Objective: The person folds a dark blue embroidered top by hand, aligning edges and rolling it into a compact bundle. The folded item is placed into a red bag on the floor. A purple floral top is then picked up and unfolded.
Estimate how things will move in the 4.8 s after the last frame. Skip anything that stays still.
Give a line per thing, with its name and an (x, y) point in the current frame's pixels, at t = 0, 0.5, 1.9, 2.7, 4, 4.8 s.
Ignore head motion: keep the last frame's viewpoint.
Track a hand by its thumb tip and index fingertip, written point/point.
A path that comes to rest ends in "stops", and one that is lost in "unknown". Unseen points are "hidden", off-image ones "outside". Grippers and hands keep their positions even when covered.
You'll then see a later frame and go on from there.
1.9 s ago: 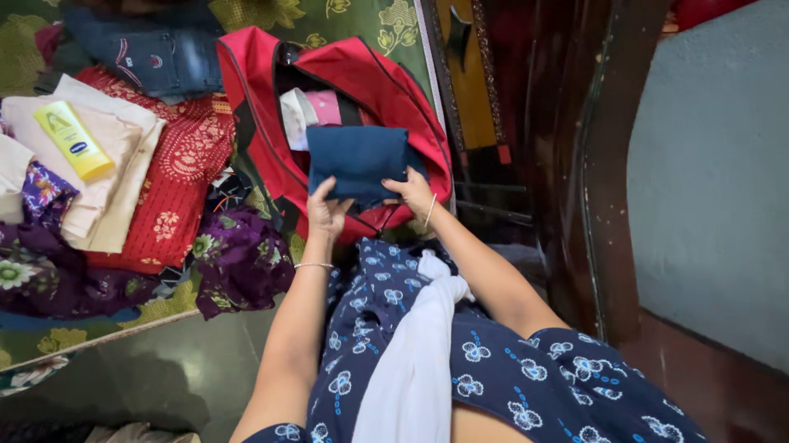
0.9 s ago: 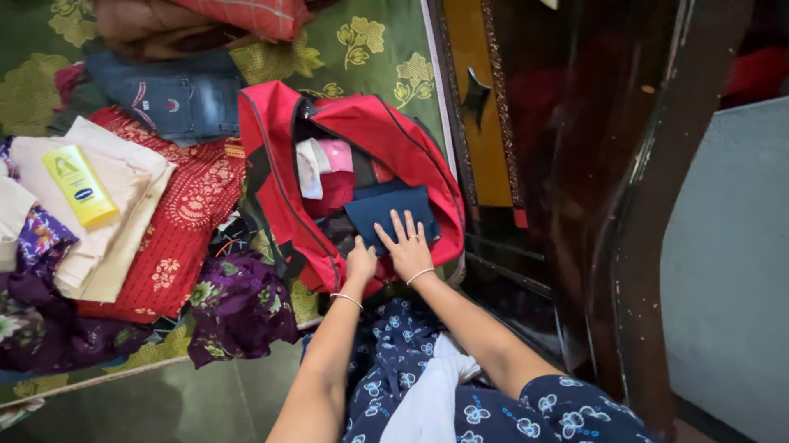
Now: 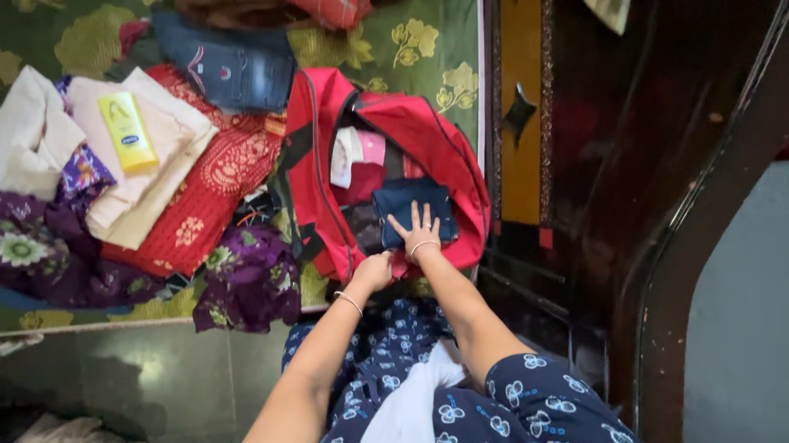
purple floral top: (248, 278) (248, 278) (248, 296) (260, 271) (331, 273) (320, 346)
left hand: (394, 263)/(392, 254) (369, 275)/(375, 263) (247, 281)/(226, 274) (272, 198)/(279, 190) (243, 250)/(251, 243) (203, 317)/(221, 293)
right hand: (407, 255)/(385, 211) (411, 237)/(396, 205) (416, 292)/(409, 280) (357, 277)/(352, 263) (523, 207)/(492, 195) (502, 274)/(480, 278)

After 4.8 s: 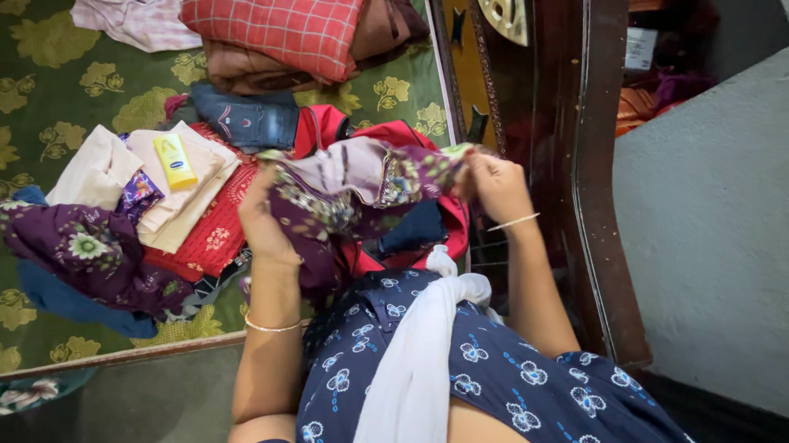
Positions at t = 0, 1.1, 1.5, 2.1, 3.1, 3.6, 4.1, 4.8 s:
purple floral top: (348, 207) (326, 246) (322, 243) (330, 238) (322, 230) stops
left hand: (272, 169)/(283, 155) (388, 290)/(391, 274) (393, 273)/(390, 259) (394, 280)/(389, 266) (370, 232)/(372, 218) (379, 252)/(386, 240) (391, 251)/(398, 238) (381, 246)/(388, 240)
right hand: (468, 152)/(456, 170) (407, 285)/(390, 279) (397, 267)/(392, 270) (405, 253)/(405, 247) (386, 221)/(382, 230) (379, 238)/(381, 250) (383, 238)/(380, 241) (383, 238)/(378, 238)

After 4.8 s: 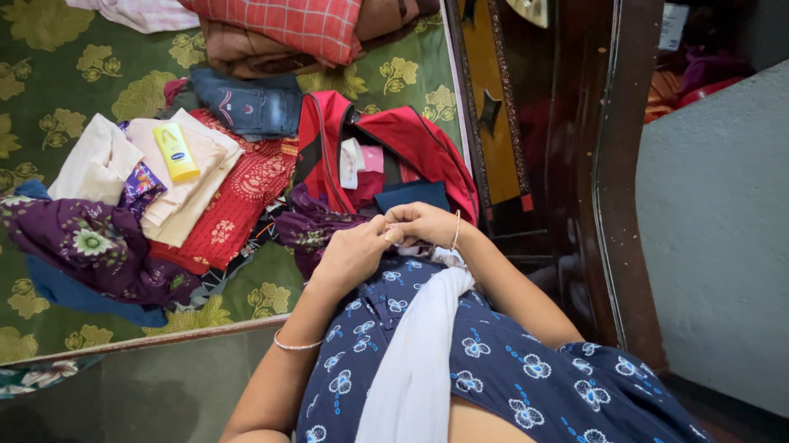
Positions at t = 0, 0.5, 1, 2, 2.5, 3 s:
purple floral top: (323, 229) (320, 226) (324, 241) (323, 237) (355, 249) (369, 204)
left hand: (387, 241)/(394, 235) (378, 249)/(391, 238) (411, 245)/(419, 230) (372, 253)/(376, 250) (382, 206)/(387, 196) (361, 113)/(368, 104)
right hand: (389, 233)/(384, 233) (378, 232)/(370, 234) (368, 235)/(360, 234) (374, 238)/(371, 238) (367, 194)/(361, 193) (415, 129)/(401, 105)

